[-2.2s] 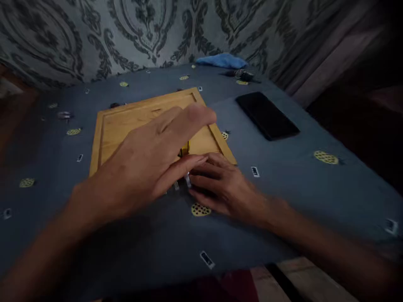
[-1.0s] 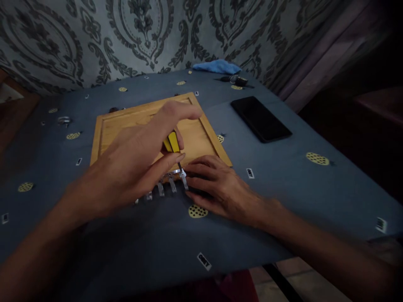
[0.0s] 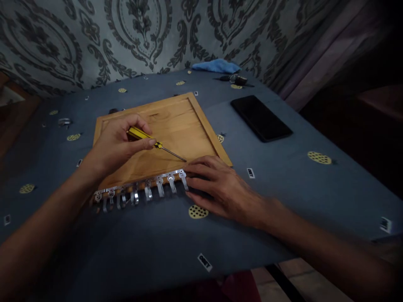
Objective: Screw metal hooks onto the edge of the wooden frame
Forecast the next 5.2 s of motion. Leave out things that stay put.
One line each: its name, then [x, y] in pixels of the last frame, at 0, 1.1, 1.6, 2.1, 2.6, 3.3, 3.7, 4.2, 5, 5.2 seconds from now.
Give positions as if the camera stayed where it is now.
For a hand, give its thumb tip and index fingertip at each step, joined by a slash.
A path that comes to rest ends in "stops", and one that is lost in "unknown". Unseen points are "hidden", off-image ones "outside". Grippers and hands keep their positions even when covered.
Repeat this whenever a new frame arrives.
yellow and black screwdriver: [155, 143] [154, 157] [154, 157] [154, 157] [154, 157] [154, 157] [154, 157] [154, 157] [154, 157] [161, 158]
left hand: [159, 142]/[150, 135] [179, 194]/[173, 160] [174, 192]/[172, 161] [183, 194]/[180, 156] [180, 193]/[181, 157] [184, 194]/[184, 156] [189, 193]/[183, 156] [186, 187]/[182, 157] [186, 189]/[182, 157] [168, 165]/[166, 155]

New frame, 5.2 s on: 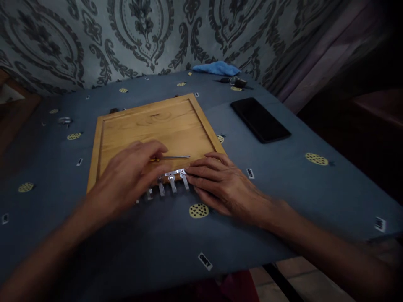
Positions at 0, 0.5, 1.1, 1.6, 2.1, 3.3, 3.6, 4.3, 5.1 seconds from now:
yellow and black screwdriver: [162, 158] [156, 155] [140, 139] [162, 152] [174, 150] [186, 141] [185, 140] [186, 141] [183, 139]
left hand: [169, 165]/[167, 155] [144, 158]/[144, 158] [135, 121]/[138, 113] [166, 149]/[164, 132] [175, 148]/[186, 134] [189, 143]/[204, 112] [194, 140]/[198, 118] [191, 140]/[205, 114] [192, 140]/[197, 119]

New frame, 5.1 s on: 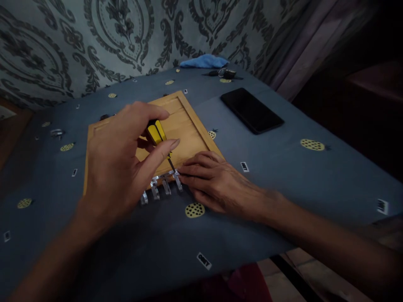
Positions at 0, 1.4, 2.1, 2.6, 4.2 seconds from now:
yellow and black screwdriver: [162, 143] [164, 140] [164, 144] [163, 143] [143, 132]
left hand: [174, 142]/[173, 120] [170, 143]/[168, 115] [167, 146]/[177, 121] [171, 145]/[172, 122] [151, 129]/[154, 109]

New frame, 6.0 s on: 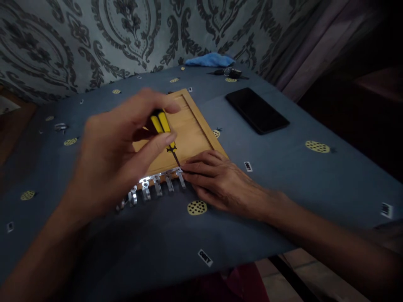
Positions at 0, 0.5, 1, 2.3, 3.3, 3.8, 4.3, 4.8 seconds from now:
yellow and black screwdriver: [167, 135] [147, 124] [148, 125] [153, 156] stops
left hand: [167, 133]/[179, 107] [154, 123]/[154, 103] [151, 124]/[151, 103] [62, 148]/[59, 143] unknown
right hand: [192, 184]/[178, 179] [192, 185]/[177, 179] [196, 177]/[182, 173] [169, 152]/[167, 156] [177, 144]/[175, 151] [177, 146]/[173, 148] [165, 160]/[155, 153] [168, 156]/[163, 154]

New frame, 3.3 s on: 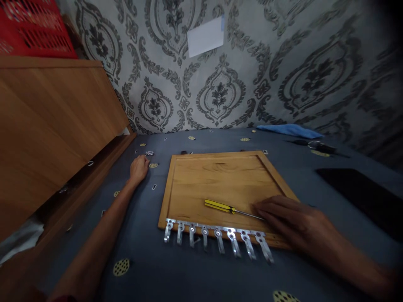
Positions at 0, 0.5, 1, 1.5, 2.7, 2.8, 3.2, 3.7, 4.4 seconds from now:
small metal screw: hidden hidden [259, 217] [269, 220] [273, 237] [272, 237] hidden hidden hidden
right hand: [266, 209]/[253, 213] [265, 211]/[254, 209] [263, 226]/[250, 213] [271, 224]/[263, 220] [279, 244]/[270, 244] [279, 245]/[269, 243] [281, 243]/[264, 239] [276, 246]/[269, 250] [279, 248]/[259, 238]

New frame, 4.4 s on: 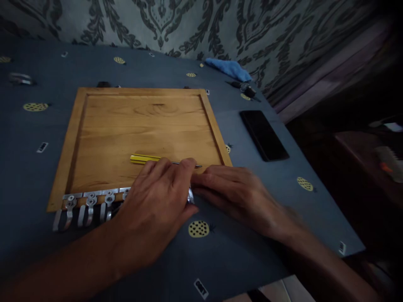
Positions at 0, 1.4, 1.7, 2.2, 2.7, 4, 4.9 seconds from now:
yellow and black screwdriver: [159, 159] [159, 159] [159, 159] [159, 159] [161, 160] [158, 153] [176, 160]
left hand: [189, 200]/[197, 170] [187, 197]/[190, 185] [190, 200]/[190, 190] [191, 201]/[190, 188] [166, 160]/[159, 153] [187, 152]/[176, 142] [193, 169]/[207, 125]
right hand: [200, 189]/[184, 185] [209, 205]/[189, 195] [208, 204]/[190, 194] [208, 202]/[190, 192] [208, 206]/[190, 193] stops

